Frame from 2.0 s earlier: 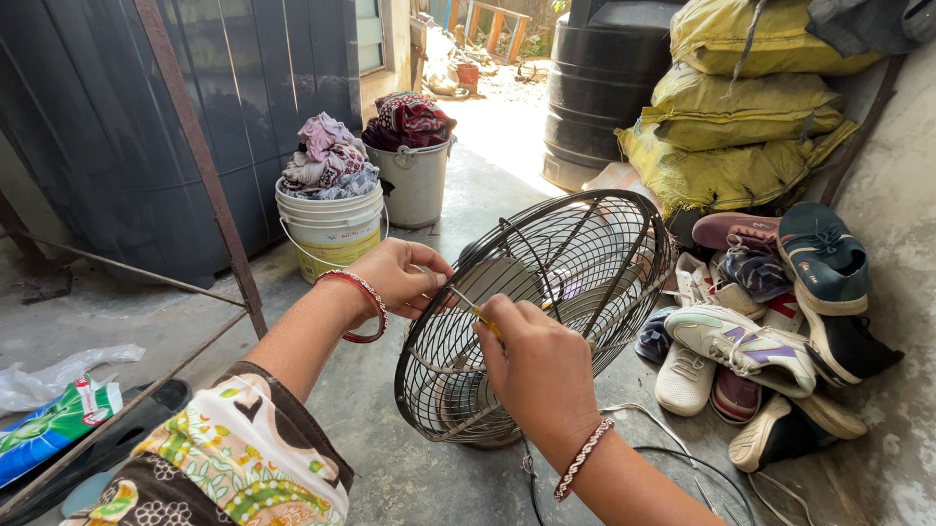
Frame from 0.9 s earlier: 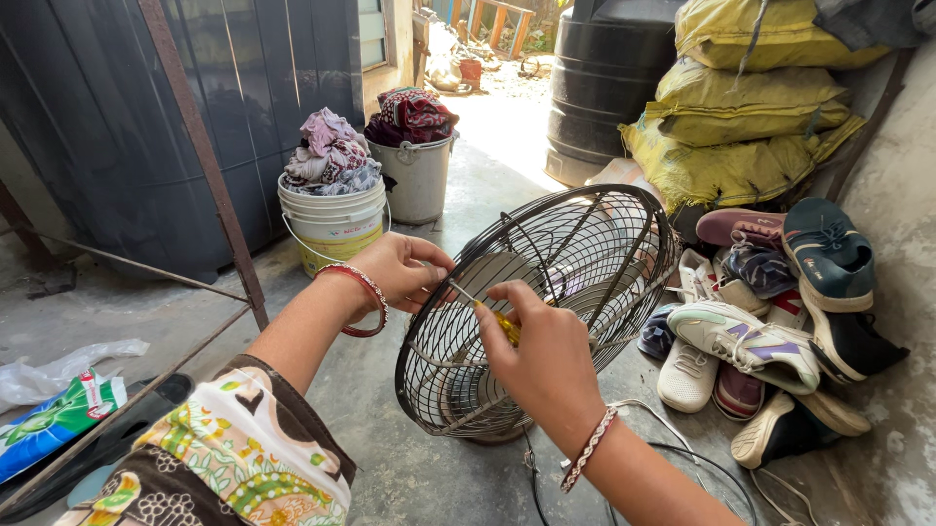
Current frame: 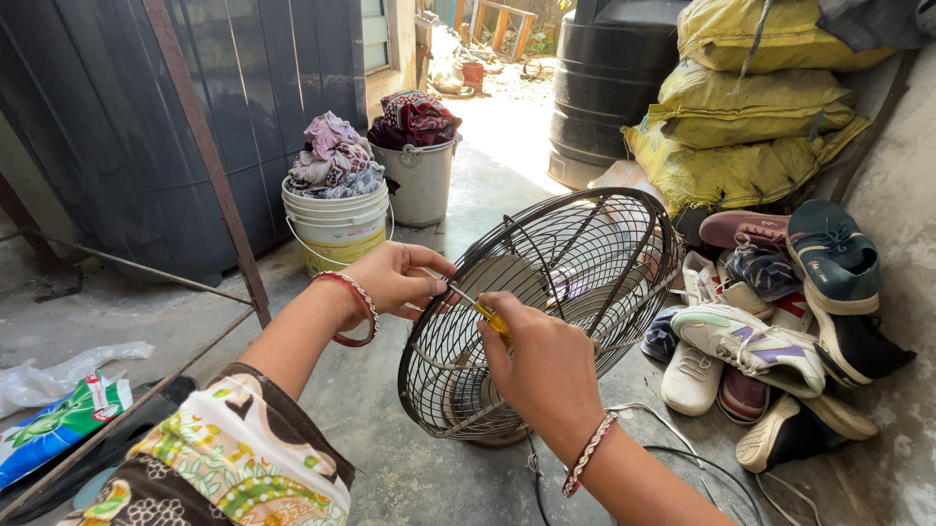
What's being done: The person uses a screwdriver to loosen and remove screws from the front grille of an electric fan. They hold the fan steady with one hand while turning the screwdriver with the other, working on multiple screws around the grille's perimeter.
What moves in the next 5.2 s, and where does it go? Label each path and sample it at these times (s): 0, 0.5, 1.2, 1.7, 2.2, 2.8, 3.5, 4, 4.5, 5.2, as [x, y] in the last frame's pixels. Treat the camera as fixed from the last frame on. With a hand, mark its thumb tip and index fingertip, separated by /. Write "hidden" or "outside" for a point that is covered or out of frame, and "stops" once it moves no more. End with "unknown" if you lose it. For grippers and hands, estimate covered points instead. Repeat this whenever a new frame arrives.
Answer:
right hand: [481, 322]/[483, 299] [489, 314]/[481, 305] [484, 315]/[477, 305] [480, 314]/[473, 307] [481, 316]/[473, 307] [480, 316]/[472, 306] [482, 319]/[479, 317] [504, 336]/[488, 298] [483, 324]/[486, 312] [502, 332]/[486, 303]

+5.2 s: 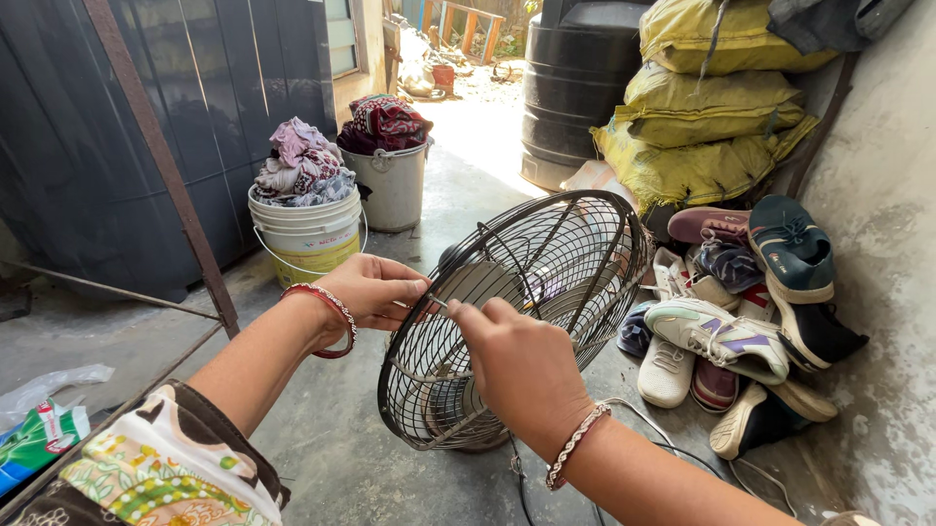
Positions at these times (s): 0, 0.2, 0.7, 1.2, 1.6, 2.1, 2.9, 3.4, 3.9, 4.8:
right hand: [475, 338]/[458, 310] [464, 330]/[467, 318] [480, 350]/[460, 308] [454, 333]/[457, 316] [479, 347]/[451, 307] [458, 331]/[466, 324] [473, 326]/[471, 307] [464, 328]/[463, 316] [459, 324]/[456, 313] [478, 340]/[454, 304]

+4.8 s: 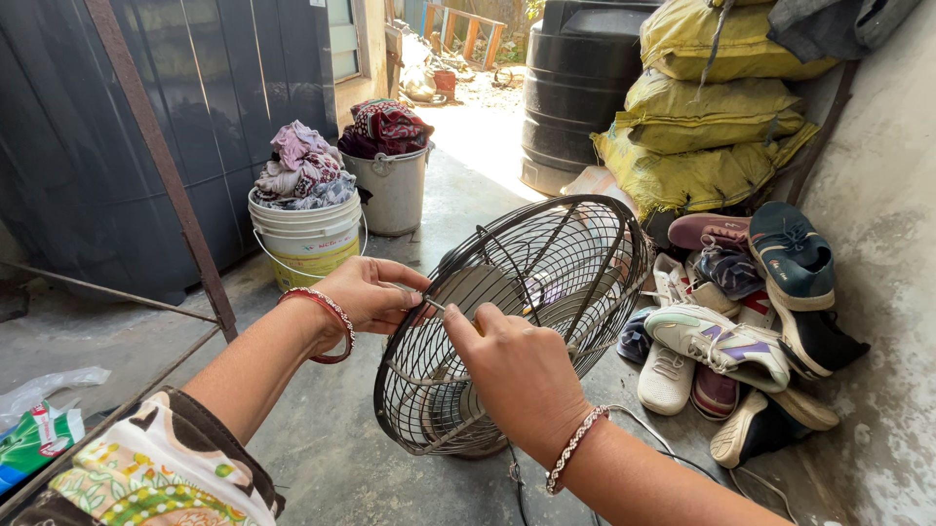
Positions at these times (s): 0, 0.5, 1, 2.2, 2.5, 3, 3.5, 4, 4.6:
right hand: [478, 344]/[455, 309] [459, 323]/[467, 323] [455, 331]/[461, 320] [458, 334]/[464, 324] [464, 336]/[461, 313] [460, 331]/[461, 304] [459, 339]/[459, 323] [464, 343]/[454, 315] [454, 333]/[453, 318]

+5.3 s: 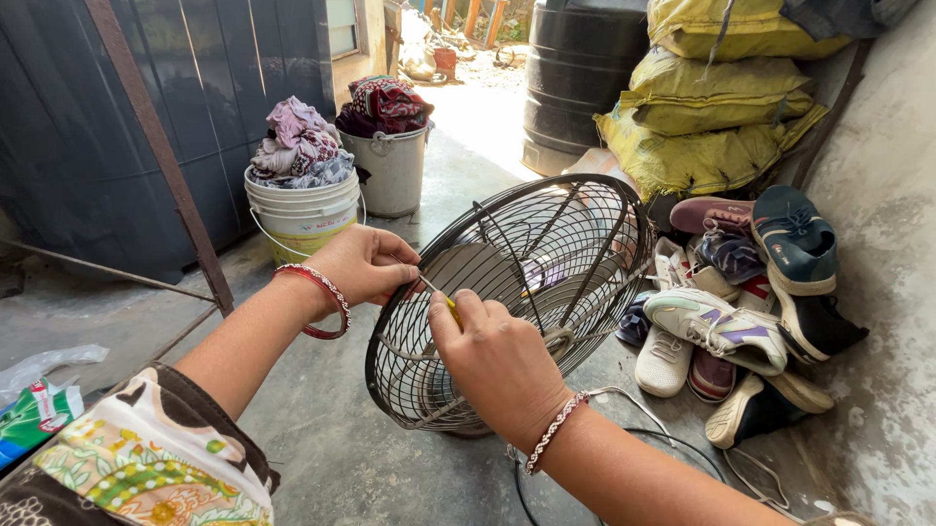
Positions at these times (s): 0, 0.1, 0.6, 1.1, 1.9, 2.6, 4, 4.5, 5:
right hand: [460, 338]/[444, 297] [459, 337]/[444, 298] [450, 318]/[453, 301] [460, 313]/[456, 292] [468, 323]/[445, 281] [453, 310]/[454, 291] [448, 306]/[454, 294] [454, 313]/[451, 294] [440, 313]/[438, 297]

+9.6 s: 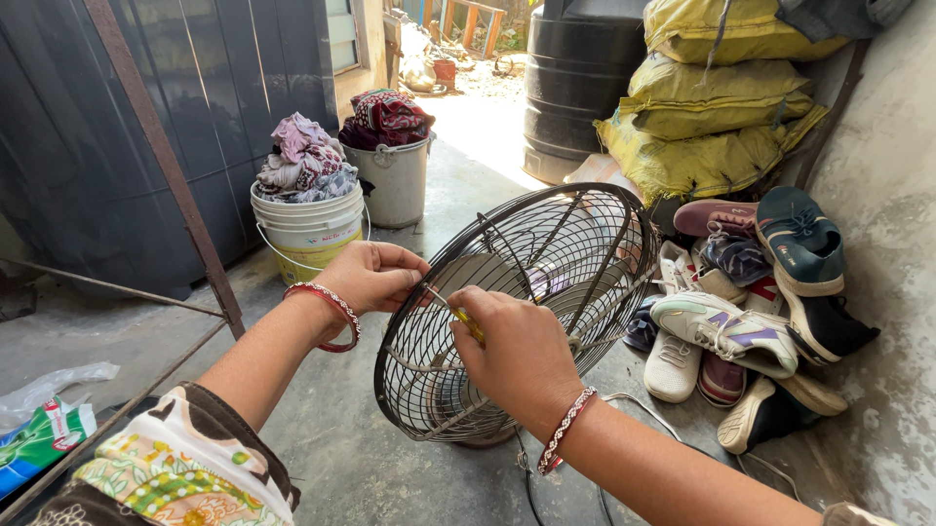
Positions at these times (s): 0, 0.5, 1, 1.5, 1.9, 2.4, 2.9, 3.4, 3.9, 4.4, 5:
right hand: [456, 323]/[456, 307] [460, 323]/[459, 307] [448, 331]/[447, 307] [462, 351]/[440, 300] [448, 323]/[456, 309] [471, 337]/[461, 306] [454, 313]/[447, 308] [449, 322]/[449, 312] [461, 334]/[456, 312] [464, 336]/[457, 307] [451, 322]/[450, 314]

